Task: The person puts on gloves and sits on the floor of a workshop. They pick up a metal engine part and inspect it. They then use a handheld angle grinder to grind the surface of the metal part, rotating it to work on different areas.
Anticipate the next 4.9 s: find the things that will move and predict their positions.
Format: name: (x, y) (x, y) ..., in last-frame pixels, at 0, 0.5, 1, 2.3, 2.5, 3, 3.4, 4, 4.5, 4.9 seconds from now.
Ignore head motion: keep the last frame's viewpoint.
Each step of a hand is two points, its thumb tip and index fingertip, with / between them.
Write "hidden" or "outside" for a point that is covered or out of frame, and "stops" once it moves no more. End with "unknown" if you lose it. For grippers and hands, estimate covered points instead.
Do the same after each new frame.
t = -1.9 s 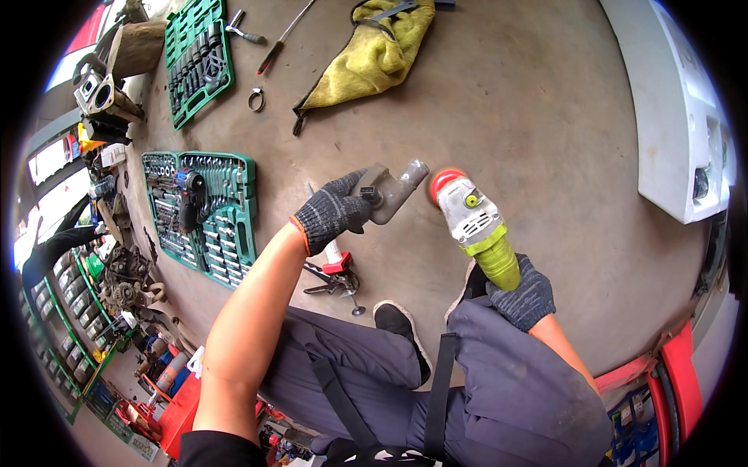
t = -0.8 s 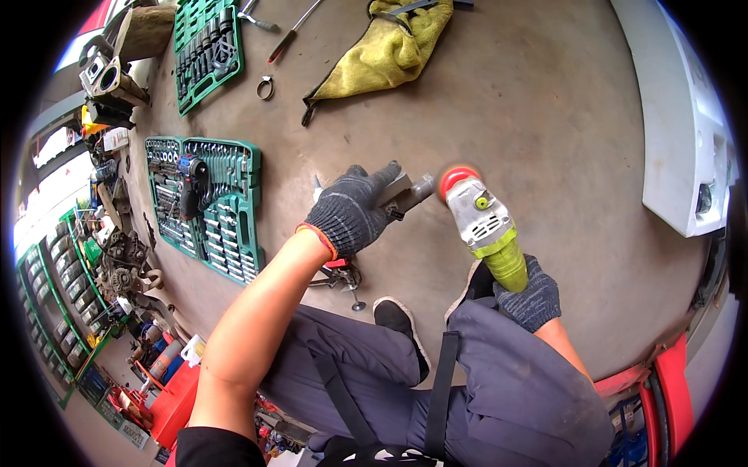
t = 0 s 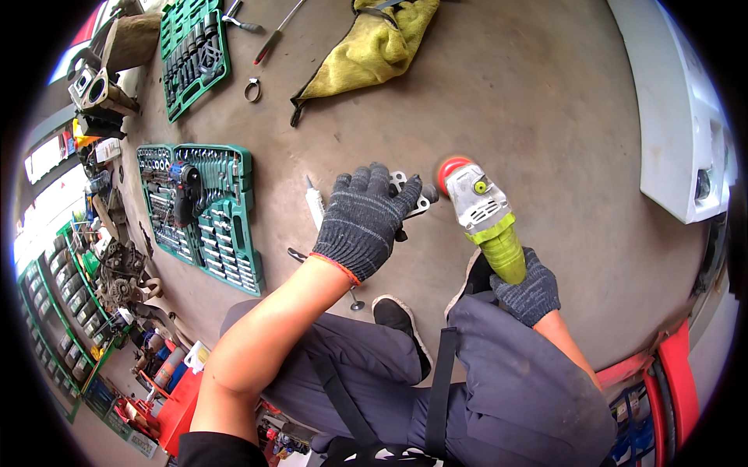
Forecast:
metal coolant outlet housing: (414, 196) (414, 194) (418, 191) (390, 176) (391, 183) (386, 181) (381, 193) (383, 203) stops
green angle grinder: (486, 222) (482, 221) (482, 220) (471, 230) (475, 227) (483, 227) (482, 229) (490, 228) (494, 219) (488, 221)
left hand: (397, 226)/(415, 182) (396, 222)/(411, 178) (394, 219)/(419, 180) (375, 196)/(377, 152) (376, 200)/(376, 158) (369, 189)/(369, 176) (366, 206)/(381, 197) (356, 214)/(400, 206) (361, 216)/(396, 209) (368, 213)/(397, 209)

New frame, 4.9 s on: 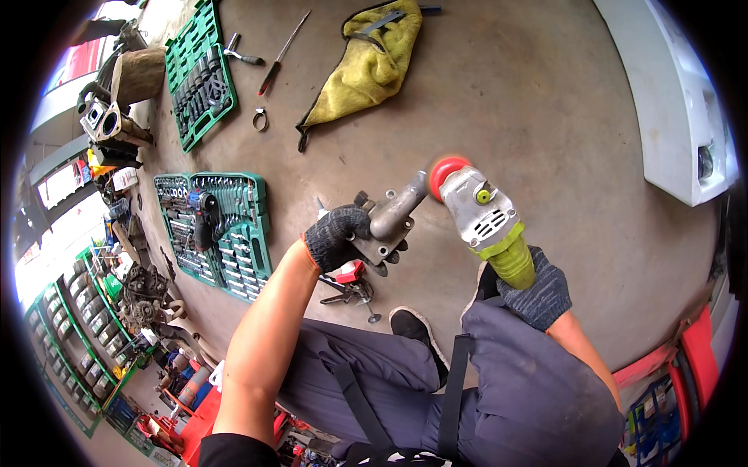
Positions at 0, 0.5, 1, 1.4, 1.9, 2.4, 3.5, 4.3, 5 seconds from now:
metal coolant outlet housing: (388, 221) (355, 209) (362, 205) (386, 187) (398, 195) (388, 195) (406, 219) (391, 207) (396, 218)
green angle grinder: (492, 228) (542, 214) (538, 224) (538, 229) (533, 228) (524, 230) (493, 228) (490, 235) (494, 237)
left hand: (374, 229)/(403, 223) (357, 202)/(383, 206) (340, 227)/(344, 179) (365, 207)/(369, 155) (382, 220)/(385, 182) (386, 199)/(360, 175) (404, 220)/(389, 208) (385, 199)/(383, 207) (387, 217)/(378, 198)
right hand: (500, 280)/(518, 255) (525, 269)/(533, 247) (523, 277)/(532, 254) (522, 279)/(535, 255) (517, 278)/(531, 255) (511, 280)/(526, 260) (502, 277)/(517, 253) (505, 282)/(521, 254) (506, 284)/(521, 255)

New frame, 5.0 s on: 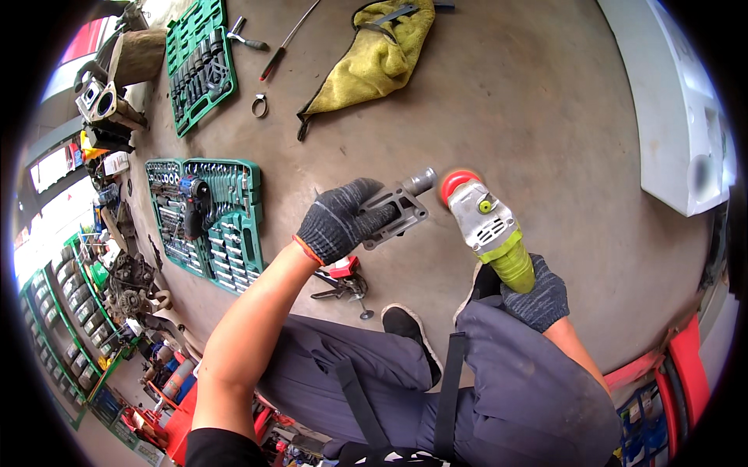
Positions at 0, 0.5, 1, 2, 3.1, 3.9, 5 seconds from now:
metal coolant outlet housing: (397, 211) (409, 203) (407, 197) (383, 210) (363, 175) (434, 181) (380, 162)
green angle grinder: (493, 236) (491, 233) (502, 227) (550, 223) (602, 260) (582, 238) (604, 261)
left hand: (389, 210)/(379, 190) (394, 227)/(399, 202) (389, 222)/(394, 195) (372, 203)/(381, 192) (322, 151)/(396, 207) (401, 163)/(445, 218) (354, 151)/(399, 213)
right hand: (504, 284)/(520, 255) (504, 277)/(520, 257) (507, 279)/(524, 256) (526, 268)/(538, 248) (608, 265)/(582, 265) (555, 275)/(576, 252) (607, 269)/(581, 258)

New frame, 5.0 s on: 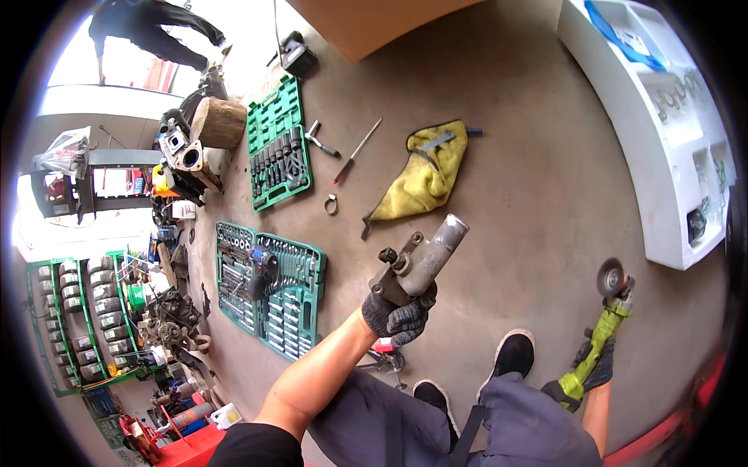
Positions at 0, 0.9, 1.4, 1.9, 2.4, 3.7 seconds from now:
metal coolant outlet housing: (416, 266) (431, 280) (418, 250) (394, 341) (355, 390) (324, 385)
green angle grinder: (604, 329) (643, 331) (611, 337) (611, 337) (611, 337) hidden
left hand: (399, 257)/(427, 301) (410, 212)/(427, 241) (408, 247)/(424, 278) (383, 320)/(442, 335) (334, 386)/(341, 354) (327, 419)/(289, 337)
right hand: (611, 337)/(588, 332) (592, 277)/(574, 283) (595, 328)/(583, 331) (432, 338)/(448, 245) (372, 265)/(379, 326) (365, 380)/(355, 343)

